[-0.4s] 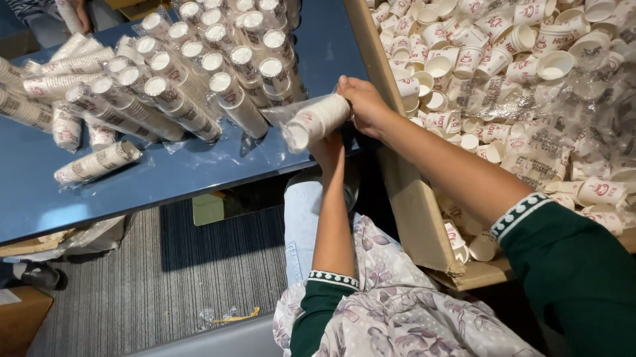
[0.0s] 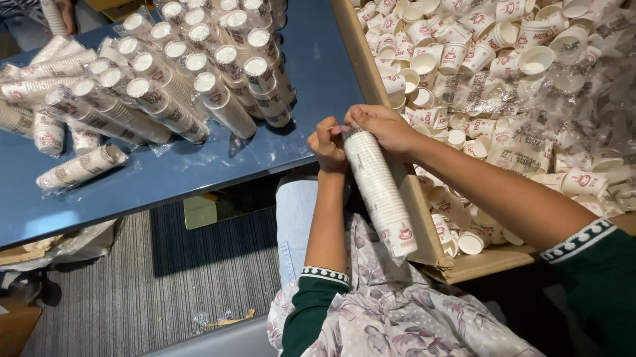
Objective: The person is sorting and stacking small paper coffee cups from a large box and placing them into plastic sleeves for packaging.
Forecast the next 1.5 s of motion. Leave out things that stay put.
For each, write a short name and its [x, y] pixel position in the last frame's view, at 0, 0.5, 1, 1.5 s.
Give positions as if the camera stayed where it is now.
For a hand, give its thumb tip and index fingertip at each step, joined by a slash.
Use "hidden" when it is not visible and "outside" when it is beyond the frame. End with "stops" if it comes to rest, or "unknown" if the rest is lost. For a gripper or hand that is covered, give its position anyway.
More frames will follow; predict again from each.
stack of paper cups in a plastic sleeve: [380, 192] [390, 194] [398, 203] [378, 196]
left hand: [342, 116]/[334, 124] [308, 124]/[321, 128] [372, 154]/[379, 156] [334, 143]/[325, 129]
right hand: [355, 107]/[354, 129] [395, 105]/[383, 125] [412, 127]/[399, 138] [387, 131]/[381, 129]

